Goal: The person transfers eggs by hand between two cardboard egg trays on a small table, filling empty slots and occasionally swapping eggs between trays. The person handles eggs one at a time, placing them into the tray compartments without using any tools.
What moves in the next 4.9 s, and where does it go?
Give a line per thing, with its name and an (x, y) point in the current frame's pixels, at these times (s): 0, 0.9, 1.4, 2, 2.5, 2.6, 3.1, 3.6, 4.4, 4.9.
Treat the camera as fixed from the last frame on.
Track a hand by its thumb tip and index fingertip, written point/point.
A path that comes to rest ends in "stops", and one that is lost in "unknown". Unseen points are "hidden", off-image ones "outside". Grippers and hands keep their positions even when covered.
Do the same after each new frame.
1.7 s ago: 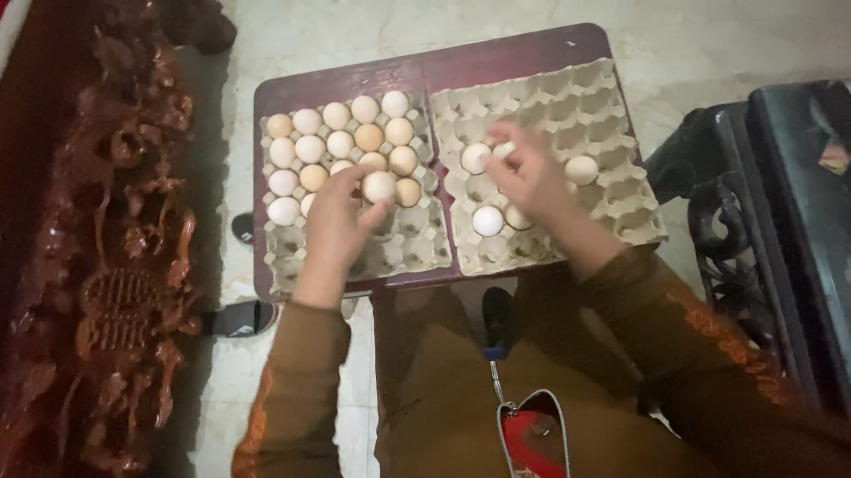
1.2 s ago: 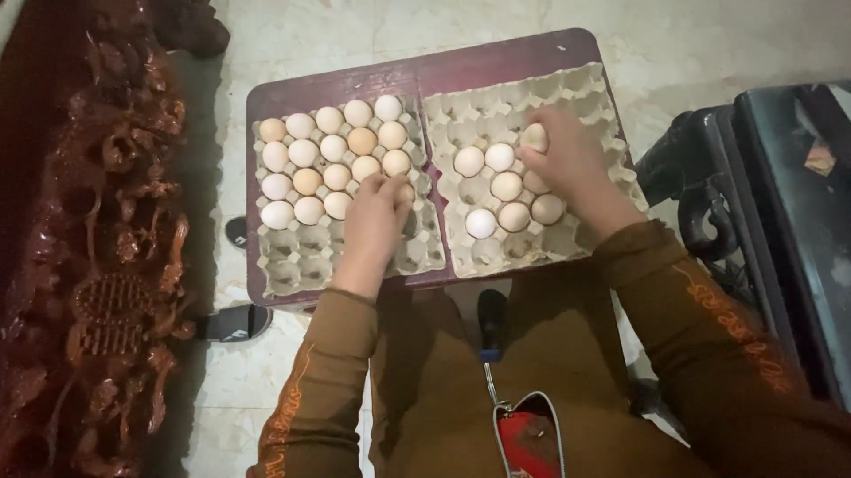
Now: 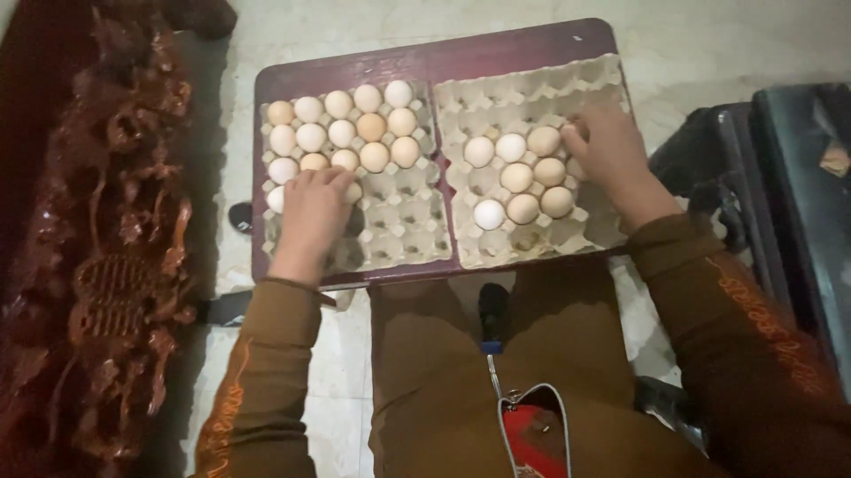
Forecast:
cream egg: (350, 191) (491, 180) hidden hidden (492, 184) stops
pale egg: (322, 192) (322, 192) (325, 200) (332, 190) (389, 161) (435, 142) (480, 128) stops
light tan egg: (404, 151) (404, 151) (406, 156) (417, 154) (453, 119) (508, 100) (513, 123) stops
cream egg: (344, 161) (344, 161) (344, 161) (344, 161) (344, 161) (344, 161) (344, 161) (344, 161) (351, 163) (361, 145)
left hand: (345, 202)/(354, 178) (490, 196)/(495, 170) (325, 213)/(330, 189) (339, 208)/(326, 178) (395, 178)/(377, 143) (440, 159)/(431, 121) (475, 141)/(471, 110) (310, 203)/(297, 186) (281, 182)/(289, 162) (288, 189)/(277, 160)
right hand: (563, 130)/(573, 120) (506, 174)/(508, 161) (411, 168)/(408, 142) (420, 163)/(416, 135) (453, 135)/(459, 105) (503, 117)/(516, 93) (512, 136)/(521, 112) (388, 169)/(381, 144) (365, 172)/(348, 154) (364, 158)/(358, 131)

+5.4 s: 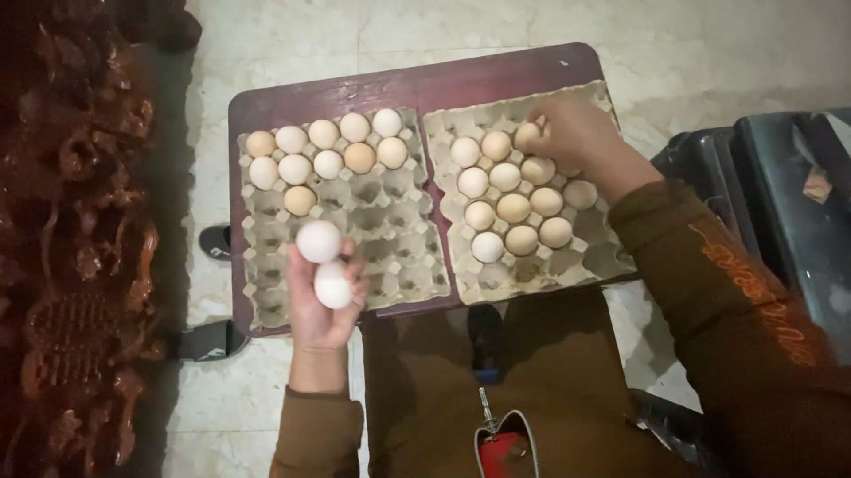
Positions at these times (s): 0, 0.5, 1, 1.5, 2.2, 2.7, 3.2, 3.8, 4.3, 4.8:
white egg: (334, 284) (412, 285) (519, 266) (492, 244) (605, 129) (596, 125) stops
pinkish white egg: (318, 240) (402, 237) (570, 171) (613, 149) (607, 153) stops
brown egg: (359, 157) (359, 157) (359, 157) (359, 157) (365, 158) (359, 158) hidden hidden (333, 272) (358, 270)
tan egg: (299, 200) (299, 200) (299, 200) (299, 200) (299, 200) (305, 202) (312, 204) (300, 194) (319, 232) (350, 230)
light tan egg: (391, 151) (391, 151) (391, 151) (391, 151) (391, 151) (391, 151) (395, 157) (430, 126) hidden hidden
white egg: (387, 122) (387, 122) (387, 122) (387, 122) (387, 122) (387, 122) (387, 122) (387, 122) (393, 126) (422, 109)
left hand: (293, 246)/(330, 231) (378, 245)/(408, 229) (500, 214)/(511, 205) (454, 206)/(481, 199) (372, 173)/(376, 149) (364, 176)/(353, 136) (306, 218)/(313, 185) (308, 210)/(297, 178) (298, 234)/(323, 207) (329, 230)/(356, 205)
right hand: (532, 145)/(535, 124) (553, 129)/(551, 112) (555, 196)/(563, 150) (589, 160)/(604, 129) (589, 136)/(607, 110) (431, 162)/(424, 128) (404, 170)/(401, 143) (404, 97)/(408, 98) (389, 136)/(405, 122) (419, 121)/(424, 101)

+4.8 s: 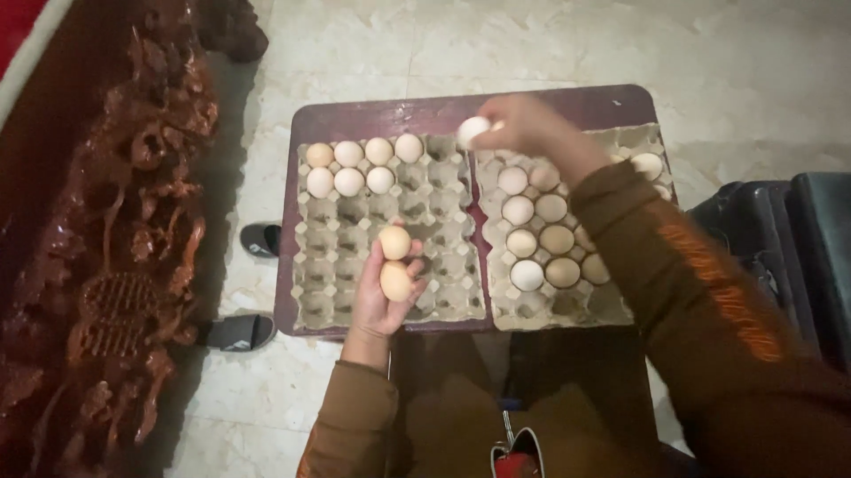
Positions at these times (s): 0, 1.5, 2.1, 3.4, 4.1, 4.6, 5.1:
brown egg: (395, 281) (452, 261) (495, 223) (617, 139) stops
tan egg: (394, 242) (585, 133) (584, 143) stops
white egg: (475, 133) (523, 149) stops
pale egg: (408, 147) (408, 147) (408, 147) hidden hidden hidden (557, 293)
cream egg: (379, 150) (379, 150) (379, 150) (379, 150) (423, 118) (638, 129) (663, 138)
white egg: (380, 179) (380, 179) (380, 179) (380, 179) (386, 174) (388, 171) (604, 249)
left hand: (373, 239)/(400, 218) (429, 217)/(455, 214) (451, 193)/(481, 184) (337, 186)/(351, 171) (375, 184)/(375, 175) (382, 190)/(371, 171) (577, 250)/(580, 244)
right hand: (471, 144)/(476, 125) (569, 143)/(579, 121) (485, 256)/(474, 211) (405, 165)/(385, 129) (432, 131)/(416, 101) (630, 139)/(642, 119) (583, 280)/(584, 222)

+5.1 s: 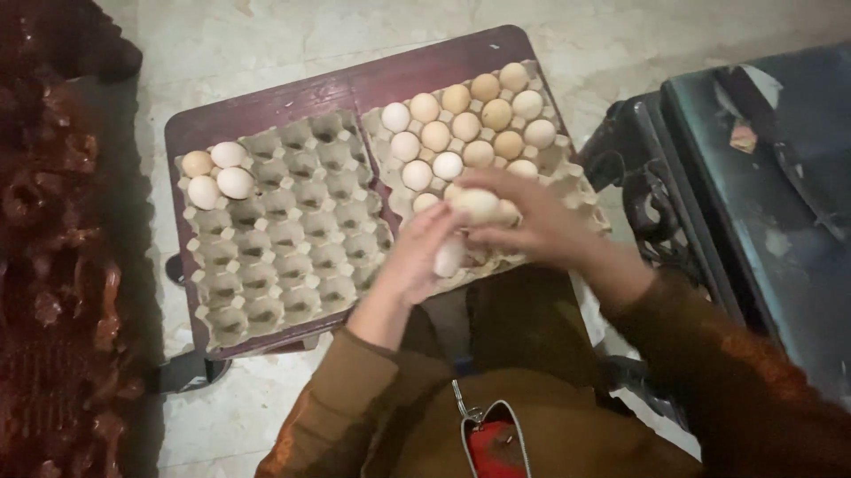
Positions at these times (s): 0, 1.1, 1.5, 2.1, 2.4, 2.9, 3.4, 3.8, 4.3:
pale egg: (448, 256) (522, 210) (544, 211) (539, 206) stops
white egg: (473, 204) (556, 167) stops
white egg: (235, 182) (235, 182) (243, 177) (251, 172) (423, 265) (451, 278) (488, 263) (481, 260) hidden
pale egg: (203, 191) (203, 191) (203, 191) (203, 191) (203, 191) (231, 183) (437, 276) (445, 276) (445, 276)
light brown egg: (197, 163) (197, 163) (197, 163) (197, 163) (197, 163) (197, 163) (197, 163) (197, 163) (221, 164)
left hand: (459, 209)/(467, 202) (456, 219)/(457, 188) (241, 199)/(252, 160) (260, 190)/(243, 157) (397, 292)/(382, 211) (247, 182)/(222, 181) (444, 290)/(439, 253) (385, 244)/(364, 205) (229, 173)/(240, 158)
right hand: (463, 239)/(453, 181) (515, 227)/(519, 186) (538, 219)/(549, 194) (530, 224)/(526, 207) (434, 219)/(408, 235) (434, 249)/(425, 247) (478, 283)/(473, 250) (489, 277)/(480, 247) (282, 173)/(252, 148)

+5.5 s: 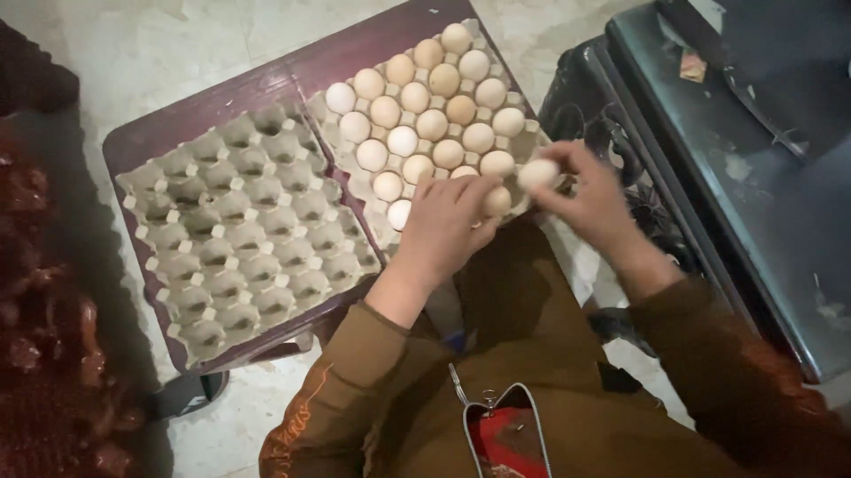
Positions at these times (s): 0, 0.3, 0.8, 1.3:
light brown egg: (496, 200) (488, 202) (478, 223) (478, 223)
pinkish white egg: (539, 175) (518, 186) (522, 210) hidden
left hand: (498, 223)/(498, 177) (489, 218)/(490, 187) (410, 279)/(401, 252) (375, 313)/(368, 274)
right hand: (527, 194)/(540, 154) (513, 201)/(515, 168) (522, 216)/(525, 195) (475, 255)/(463, 224)

